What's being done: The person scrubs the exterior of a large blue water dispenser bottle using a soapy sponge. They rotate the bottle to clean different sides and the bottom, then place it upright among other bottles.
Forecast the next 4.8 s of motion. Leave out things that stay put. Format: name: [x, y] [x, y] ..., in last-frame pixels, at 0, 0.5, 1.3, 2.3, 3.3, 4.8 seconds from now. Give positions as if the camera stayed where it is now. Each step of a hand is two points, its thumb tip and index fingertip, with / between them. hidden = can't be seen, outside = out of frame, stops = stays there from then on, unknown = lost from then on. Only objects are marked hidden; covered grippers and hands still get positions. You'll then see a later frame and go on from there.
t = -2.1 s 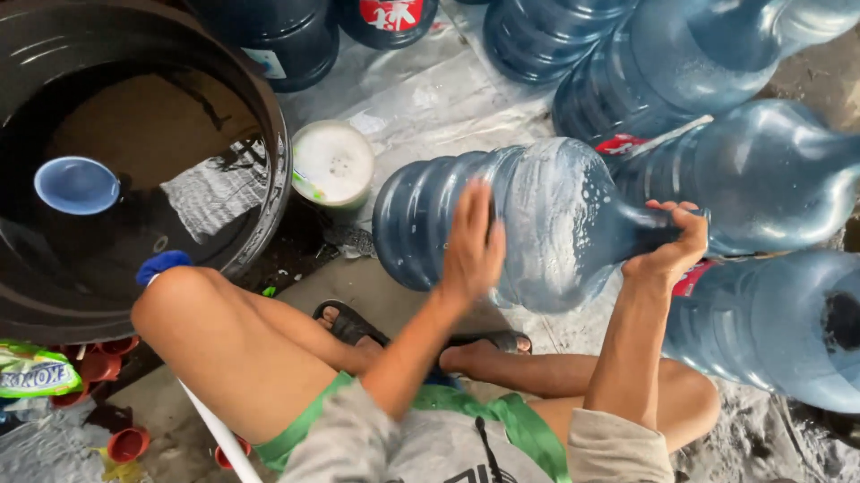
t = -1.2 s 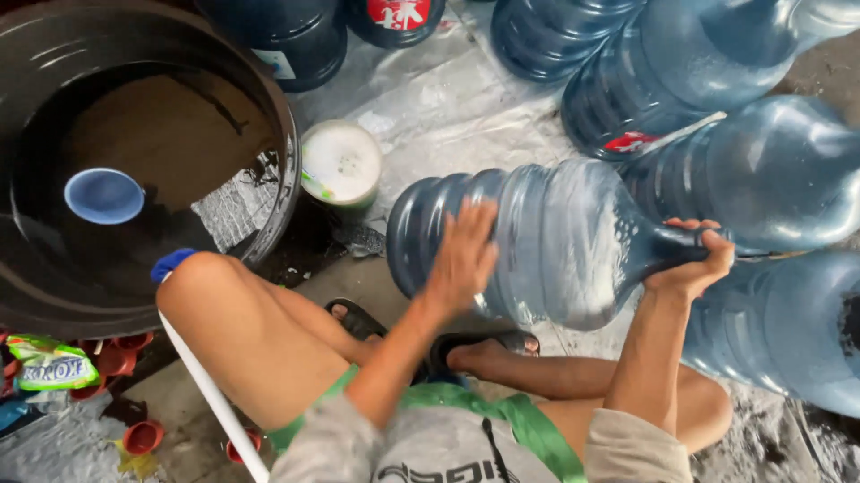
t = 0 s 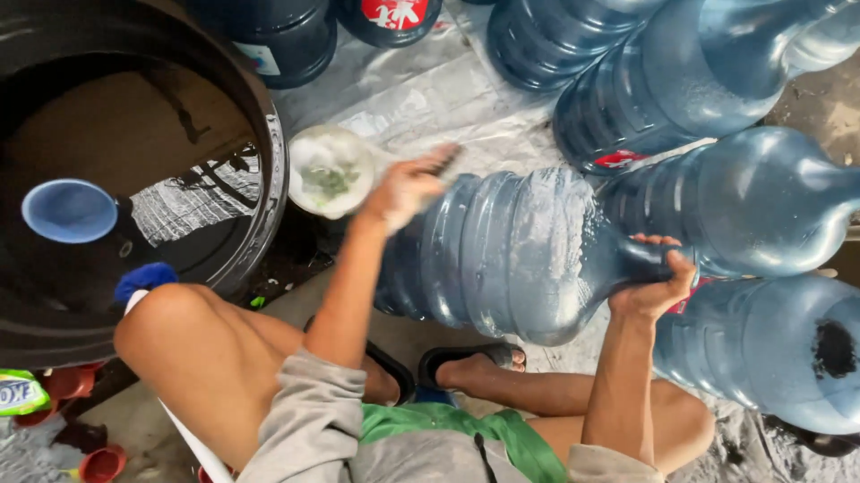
large blue water bottle: [504, 255] [519, 248] [532, 245] [518, 269] [524, 260] [512, 312]
small dark scrubbing sponge: [441, 160] [480, 269] [530, 208] [475, 173] [446, 187] [424, 220]
left hand: [445, 188]/[451, 148] [486, 300]/[489, 264] [535, 233]/[543, 199] [481, 190]/[484, 158] [456, 202]/[453, 166] [428, 233]/[427, 201]
right hand: [675, 255]/[670, 241] [686, 266]/[681, 272] [691, 272]/[671, 278] [672, 299]/[659, 296] [681, 297]/[676, 289] [674, 321]/[675, 301]

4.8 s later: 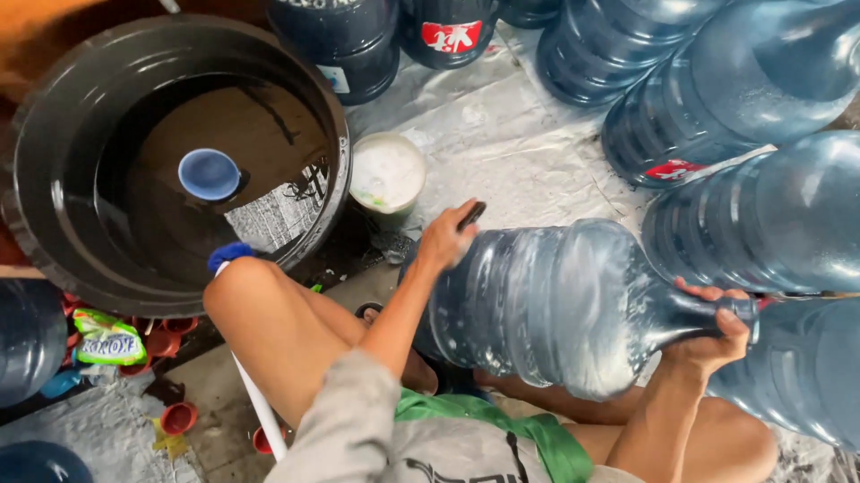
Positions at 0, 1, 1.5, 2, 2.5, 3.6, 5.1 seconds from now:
large blue water bottle: [551, 305] [558, 268] [569, 282] [577, 252] [569, 290] [571, 291] [583, 245]
small dark scrubbing sponge: [470, 216] [470, 280] [490, 193] [467, 259] [476, 211] [390, 169] [506, 187]
left hand: [473, 228]/[473, 199] [478, 302]/[477, 266] [492, 199]/[492, 184] [480, 278]/[466, 249] [483, 216]/[477, 195] [399, 183]/[388, 165] [507, 207]/[521, 172]
right hand: [722, 317]/[724, 298] [736, 281]/[728, 283] [740, 303]/[731, 306] [757, 284]/[739, 276] [757, 286]/[743, 292] [718, 334]/[710, 335] [544, 192]/[547, 177]

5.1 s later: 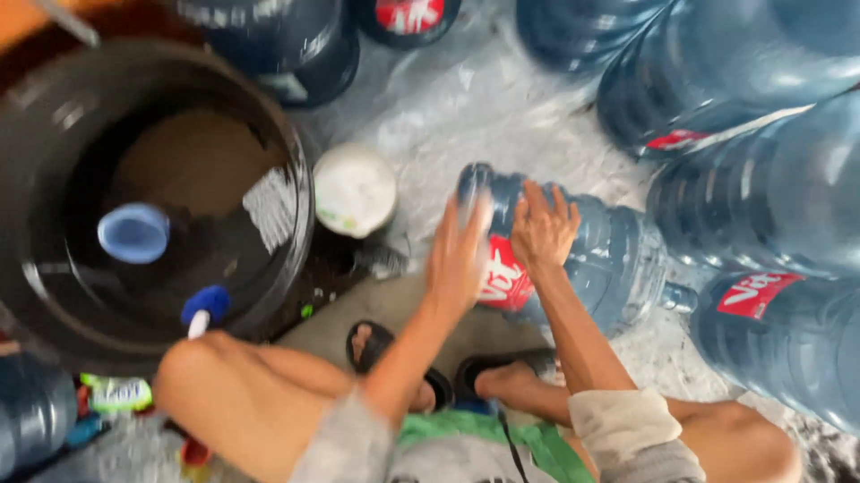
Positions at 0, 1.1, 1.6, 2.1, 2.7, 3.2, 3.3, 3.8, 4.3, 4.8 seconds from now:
large blue water bottle: [571, 258] [563, 264] [556, 269] [561, 270] [547, 255] [545, 245] [546, 250] [546, 249] [548, 253] [536, 231]
small dark scrubbing sponge: [476, 215] [474, 295] [466, 257] [483, 295] [469, 295] [471, 323] [468, 309] [431, 271] [430, 276] [463, 282]
left hand: [480, 234]/[488, 200] [485, 312]/[480, 271] [469, 274]/[465, 225] [484, 318]/[496, 294] [482, 313]/[491, 294] [484, 335]/[496, 314] [478, 314]/[489, 296] [439, 285]/[430, 262] [437, 282]/[436, 262] [476, 293]/[469, 267]
right hand: [524, 202]/[527, 183] [509, 244]/[510, 224] [505, 278]/[504, 253] [522, 262]/[518, 244] [510, 260]/[505, 246] [493, 243]/[494, 232] [491, 248]/[494, 237] [499, 263]/[502, 249] [511, 284]/[505, 268] [540, 296]/[567, 276]

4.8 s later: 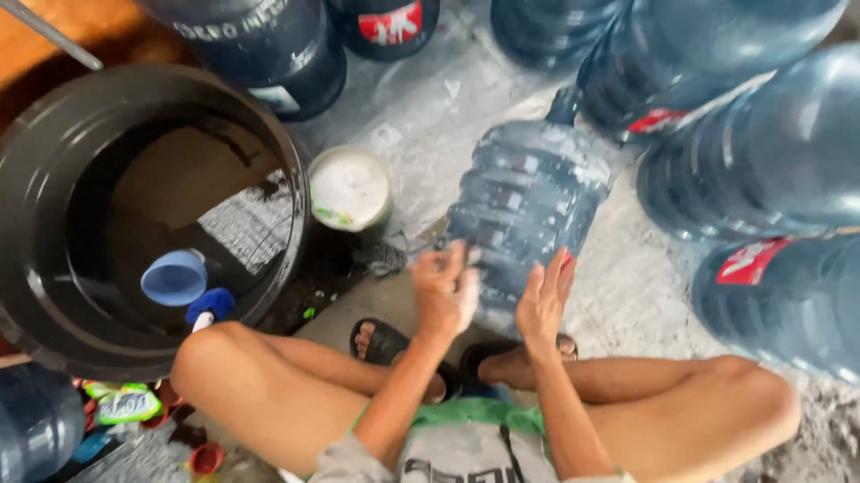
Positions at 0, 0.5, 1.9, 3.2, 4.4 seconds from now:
large blue water bottle: [527, 208] [522, 208] [515, 207] [509, 195] [552, 210]
small dark scrubbing sponge: [460, 262] [485, 258] [425, 275] [426, 257] [403, 182]
left hand: [473, 272]/[464, 246] [498, 266]/[492, 242] [439, 287]/[408, 271] [440, 277]/[426, 254] [408, 197]/[403, 156]
right hand: [536, 270]/[562, 250] [535, 273]/[554, 250] [491, 252]/[567, 236] [488, 247]/[544, 227] [633, 217]/[653, 166]

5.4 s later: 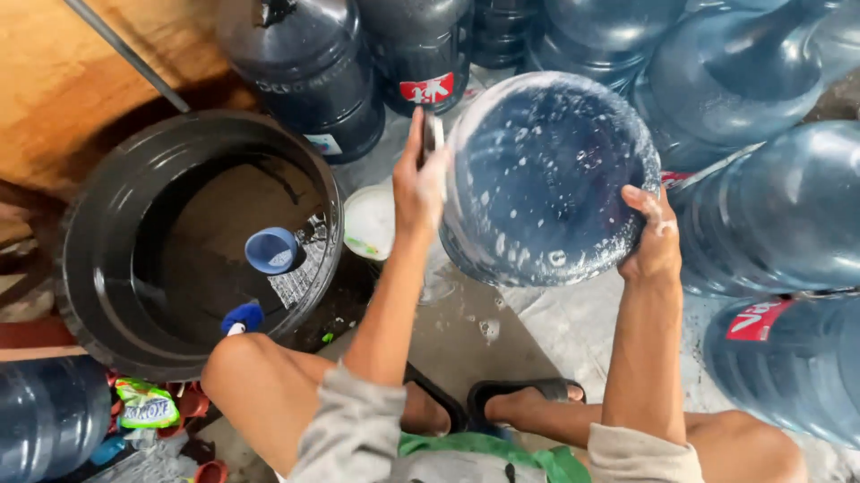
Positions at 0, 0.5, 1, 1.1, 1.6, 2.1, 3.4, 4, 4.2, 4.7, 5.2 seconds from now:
large blue water bottle: [548, 184] [558, 178] [537, 184] [532, 184] [515, 188] [497, 220] [547, 177] [548, 160] [554, 171] [549, 187] [560, 191]
small dark scrubbing sponge: [430, 137] [470, 120] [536, 217] [463, 138] [560, 238] [545, 111] [472, 136] [477, 217] [428, 140] [427, 165] [437, 152]
left hand: [448, 152]/[421, 114] [483, 142]/[469, 85] [537, 249]/[565, 212] [480, 155]/[500, 116] [570, 266]/[612, 228] [557, 129]/[578, 85] [492, 157]/[511, 115] [512, 213]/[452, 178] [453, 148]/[408, 115] [452, 179]/[421, 131] [455, 162]/[425, 126]
right hand: [618, 186]/[633, 163] [629, 177]/[643, 156] [609, 169]/[633, 142] [597, 170]/[622, 144] [586, 165]/[614, 141] [570, 216]/[599, 169] [620, 168]/[642, 143] [626, 161]/[653, 147] [633, 171]/[656, 156] [607, 176]/[633, 133] [645, 200]/[672, 152]

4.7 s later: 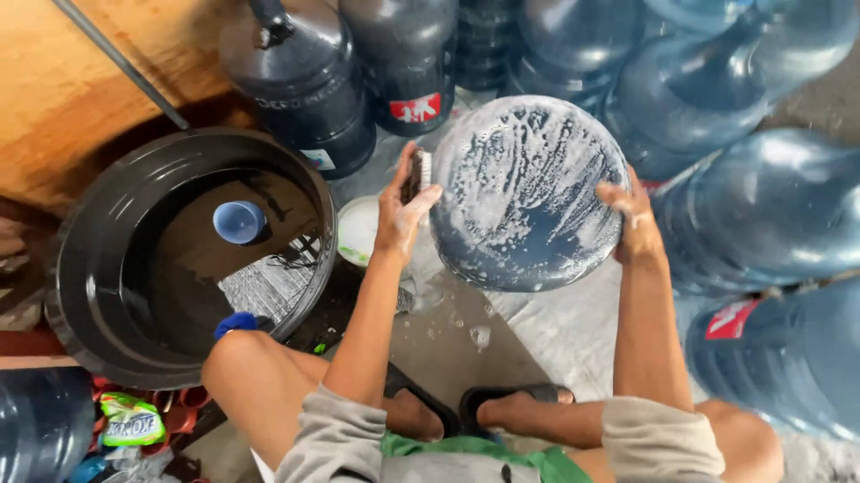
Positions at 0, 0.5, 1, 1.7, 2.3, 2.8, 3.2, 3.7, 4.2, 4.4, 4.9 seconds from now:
large blue water bottle: [529, 195] [540, 200] [545, 192] [520, 187] [522, 205] [551, 206] [549, 199] [547, 202] [526, 214] [533, 217] [547, 213]
small dark scrubbing sponge: [418, 176] [427, 163] [463, 226] [453, 152] [413, 173] [462, 226] [480, 240] [464, 183] [523, 211] [473, 146] [449, 165]
left hand: [440, 188]/[412, 146] [443, 171]/[415, 140] [495, 237]/[451, 190] [471, 165]/[468, 122] [433, 179]/[400, 143] [482, 232]/[436, 202] [504, 251]/[459, 211] [473, 202]/[465, 142] [535, 236]/[563, 197] [491, 166]/[498, 119] [469, 169]/[445, 128]
right hand: [579, 182]/[601, 146] [615, 205]/[637, 164] [615, 179]/[635, 140] [584, 179]/[609, 153] [595, 204]/[628, 188] [630, 188]/[654, 158] [628, 192]/[655, 160] [617, 204]/[646, 175] [597, 195]/[633, 169] [604, 207]/[637, 182] [619, 213]/[660, 202]

